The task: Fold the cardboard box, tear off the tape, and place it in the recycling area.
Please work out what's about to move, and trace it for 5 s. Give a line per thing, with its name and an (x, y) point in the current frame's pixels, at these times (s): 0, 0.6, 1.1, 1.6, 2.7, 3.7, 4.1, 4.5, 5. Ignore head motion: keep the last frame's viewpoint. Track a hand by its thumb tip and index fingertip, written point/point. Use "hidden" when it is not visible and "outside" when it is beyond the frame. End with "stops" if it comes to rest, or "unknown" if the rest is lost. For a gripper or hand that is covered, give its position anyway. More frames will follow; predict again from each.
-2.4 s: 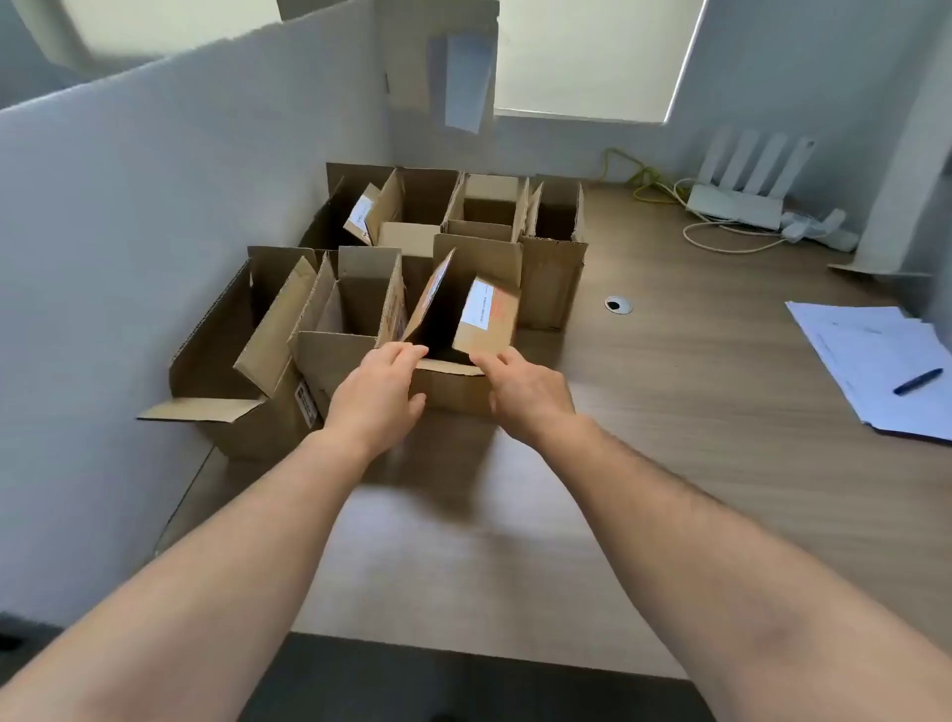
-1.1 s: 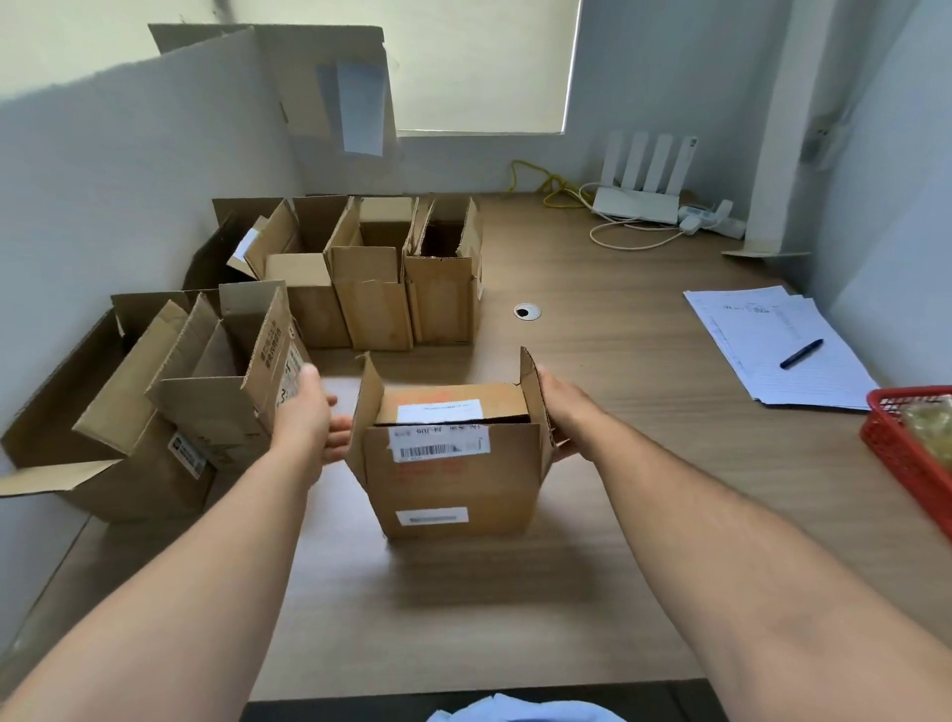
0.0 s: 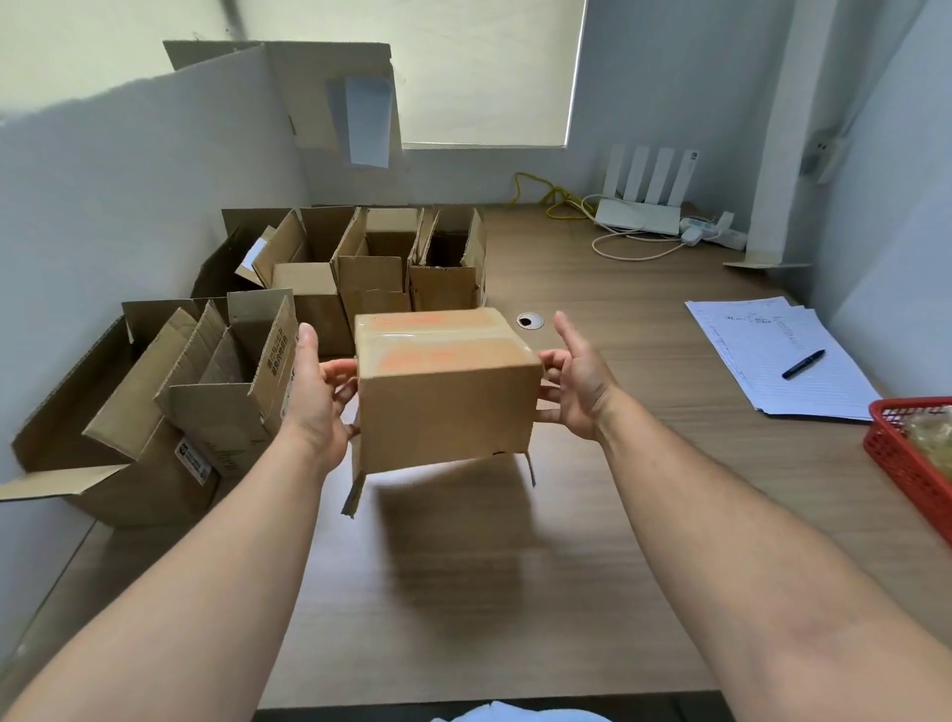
brown cardboard box with red stamp: (443, 395) (418, 456) (431, 461) (422, 462) (429, 449) (434, 434) (432, 428) (432, 428) (427, 445)
clear packing tape: (443, 336) (488, 417) (488, 417) (491, 420) (496, 410) (496, 372) (494, 361) (494, 360) (495, 397)
left hand: (310, 325)/(366, 361) (449, 401)/(467, 374) (463, 415)/(470, 390) (463, 420)/(457, 381) (486, 475)/(458, 377) (490, 413)/(467, 355) (491, 395)/(465, 349) (487, 405)/(463, 350) (487, 468)/(471, 389)
right hand: (549, 318)/(522, 364) (511, 491)/(500, 496) (519, 388)/(509, 392) (490, 376)/(492, 374) (528, 384)/(531, 387) (508, 425)/(515, 391) (506, 390)/(510, 384) (513, 374)/(512, 380) (530, 366)/(527, 368)

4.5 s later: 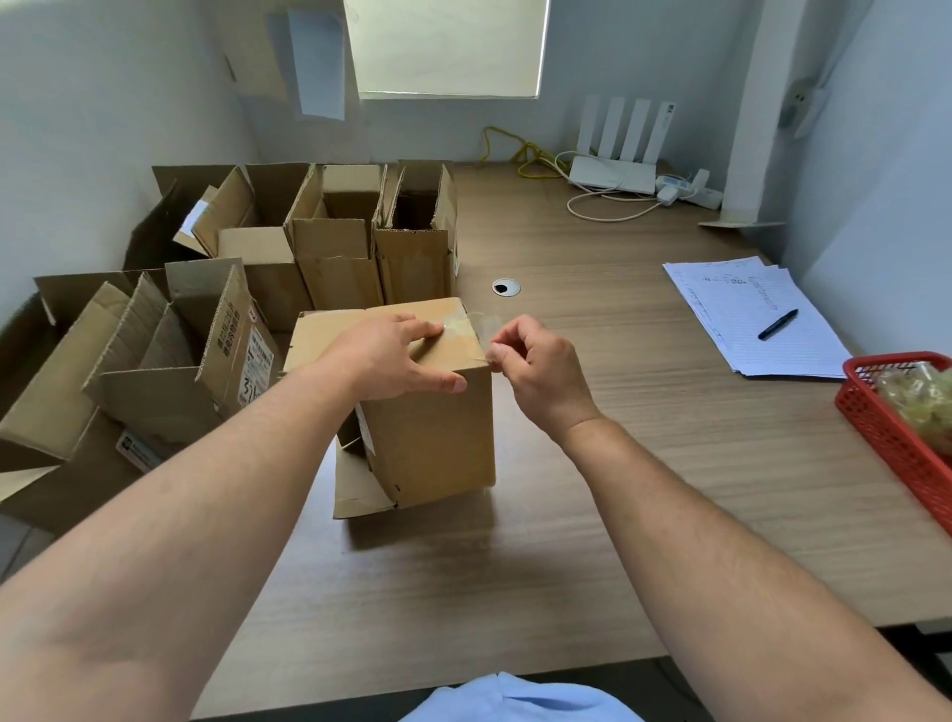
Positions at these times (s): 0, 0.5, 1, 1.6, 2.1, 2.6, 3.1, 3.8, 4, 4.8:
brown cardboard box with red stamp: (409, 408) (404, 427) (402, 428) (400, 430) (402, 428) (394, 423) (443, 387) (457, 457) (467, 468) (491, 469)
clear packing tape: (474, 332) (477, 372) (471, 371) (461, 371) (479, 373) (481, 377) (443, 347) (430, 417) (436, 433) (503, 428)
left hand: (469, 381)/(439, 322) (472, 450)/(450, 364) (474, 437)/(432, 351) (475, 436)/(431, 352) (474, 434)/(433, 352) (469, 446)/(420, 349) (478, 434)/(401, 325) (462, 488)/(409, 395) (470, 491)/(422, 396) (474, 497)/(432, 409)
right hand: (496, 346)/(494, 353) (512, 336)/(510, 339) (543, 312)/(536, 313) (464, 360)/(472, 356) (490, 341)/(497, 362) (487, 366)/(488, 363) (443, 327)/(437, 332) (434, 403)/(422, 406) (454, 423)/(445, 423) (535, 407)/(527, 399)

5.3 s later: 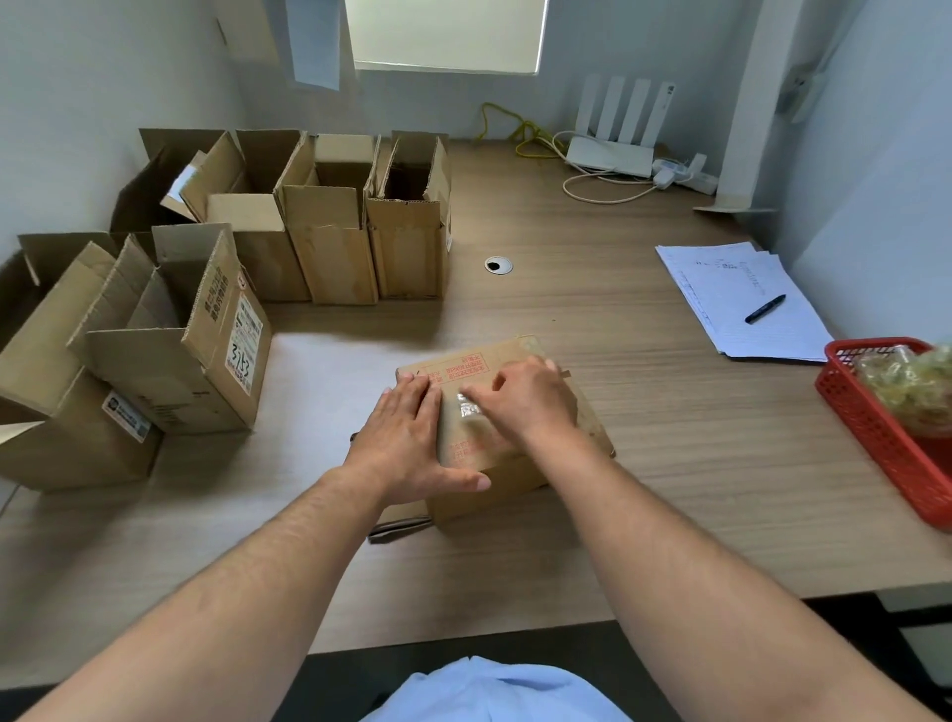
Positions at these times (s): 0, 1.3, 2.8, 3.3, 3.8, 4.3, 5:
clear packing tape: (470, 405) (478, 397) (537, 401) (539, 399) (515, 396) (521, 360) (532, 368)
left hand: (489, 477)/(434, 373) (501, 480)/(446, 373) (522, 484)/(475, 384) (533, 479)/(487, 381) (529, 465)/(483, 381) (538, 412)/(479, 353) (540, 422)/(479, 359)
right hand: (465, 381)/(497, 387) (471, 390)/(489, 375) (562, 379)/(544, 392) (557, 392)/(553, 382) (573, 399)/(574, 377) (570, 408)/(576, 399) (576, 392)/(576, 401)

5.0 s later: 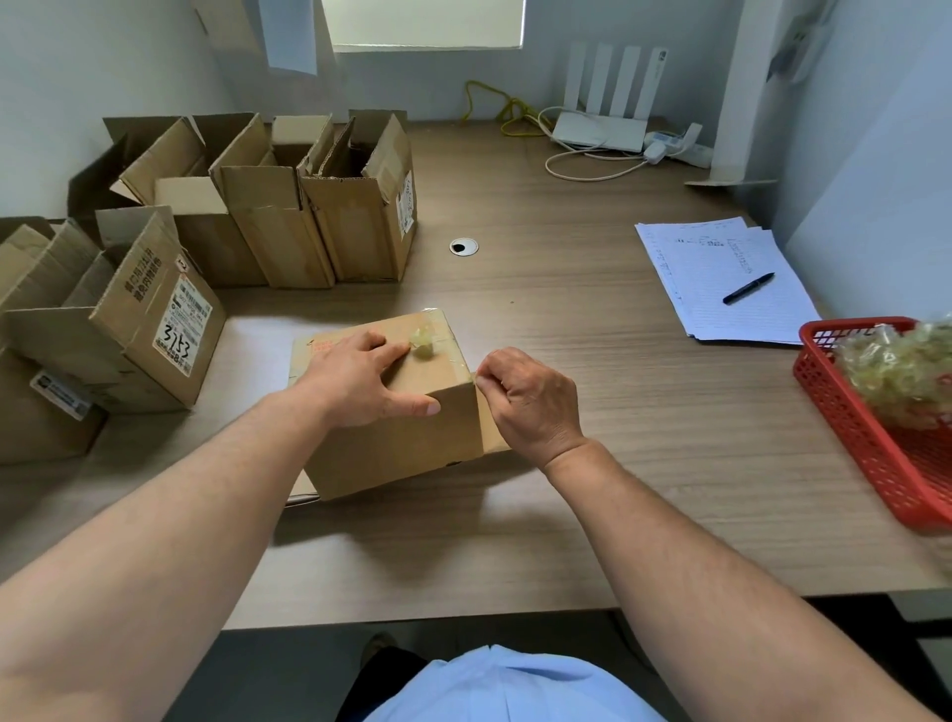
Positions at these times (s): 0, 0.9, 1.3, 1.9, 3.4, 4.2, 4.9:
brown cardboard box with red stamp: (390, 406) (378, 439) (377, 440) (371, 431) (368, 442) (357, 485) (357, 480)
clear packing tape: (428, 345) (437, 415) (437, 415) (434, 412) (438, 437) (438, 437) (440, 498)
left hand: (439, 403)/(403, 340) (413, 449)/(404, 396) (412, 430)/(394, 383) (439, 453)/(392, 391) (434, 464)/(385, 388) (401, 528)/(366, 451) (402, 506)/(369, 429)
right hand: (485, 373)/(486, 382) (524, 325)/(510, 327) (460, 349)/(450, 360) (431, 359)/(437, 358) (449, 355)/(453, 386) (447, 395)/(409, 390) (422, 386)/(422, 391)

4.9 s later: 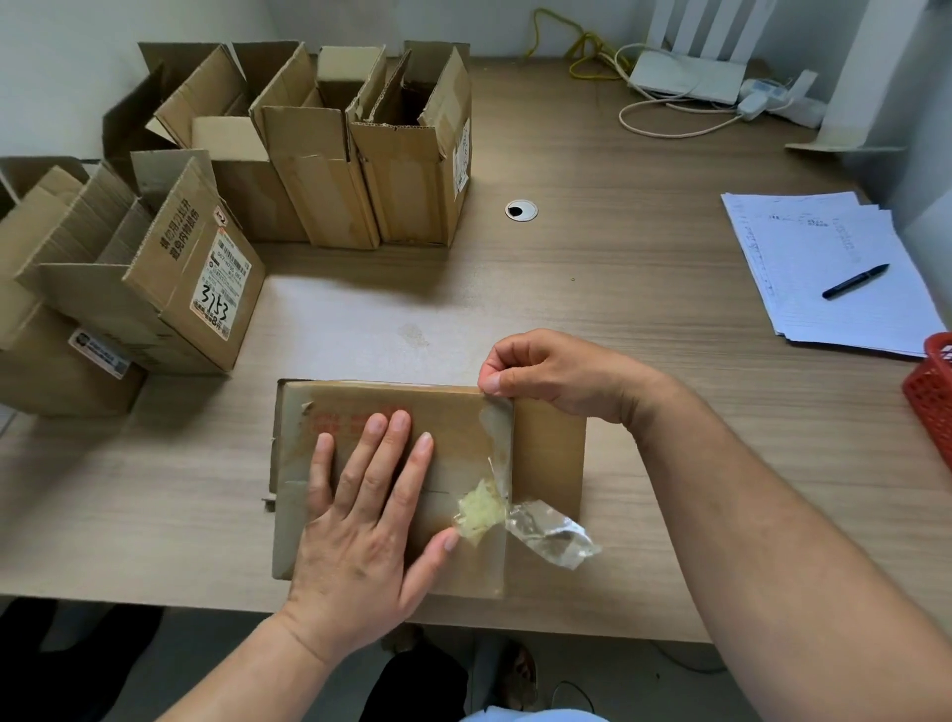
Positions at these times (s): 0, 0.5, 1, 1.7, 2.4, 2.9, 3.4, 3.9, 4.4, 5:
brown cardboard box with red stamp: (405, 487) (411, 443) (413, 438) (418, 424) (411, 423) (425, 420) (545, 412) (721, 417) (741, 410) (695, 417)
clear packing tape: (494, 514) (494, 445) (490, 417) (490, 395) (522, 375) (526, 377) (738, 360) outside outside hidden
left hand: (452, 520)/(420, 430) (461, 460)/(433, 384) (475, 517)/(445, 369) (486, 489)/(449, 354) (488, 479)/(452, 357) (499, 482)/(465, 356) (626, 468)/(576, 343) (809, 482)/(747, 351) (829, 475)/(762, 346) (798, 492)/(727, 356)
right hand: (482, 387)/(484, 394) (509, 346)/(505, 356) (496, 348)/(498, 347) (517, 393)/(530, 401) (534, 369)/(534, 361) (513, 369)/(526, 399) (772, 353)/(776, 356) outside outside (814, 355)/(825, 339)

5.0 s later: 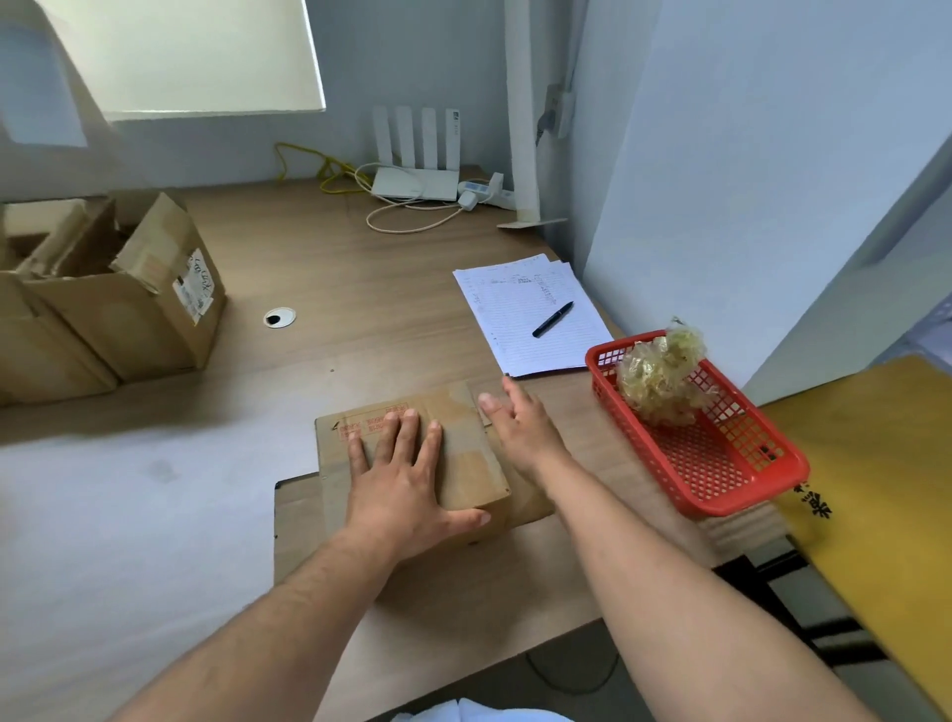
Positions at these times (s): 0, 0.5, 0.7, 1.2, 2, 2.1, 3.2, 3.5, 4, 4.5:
brown cardboard box with red stamp: (414, 472) (319, 513) (317, 516) (323, 518) (326, 494) (326, 496) (321, 497) (328, 493) (314, 500) (314, 453)
left hand: (488, 509)/(431, 411) (303, 536)/(266, 451) (263, 560)/(210, 492) (270, 577)/(224, 494) (215, 494)/(253, 504) (238, 542)/(261, 520) (315, 513)/(208, 462) (317, 510)/(219, 465) (206, 518)/(229, 525) (63, 419)/(213, 438)
right hand: (480, 395)/(500, 377) (391, 452)/(404, 433) (384, 455)/(401, 433) (372, 423)/(381, 398) (362, 378)/(391, 388) (363, 378)/(392, 387) (382, 441)/(389, 424) (408, 438)/(403, 417) (407, 432)/(391, 421) (440, 349)/(377, 395)

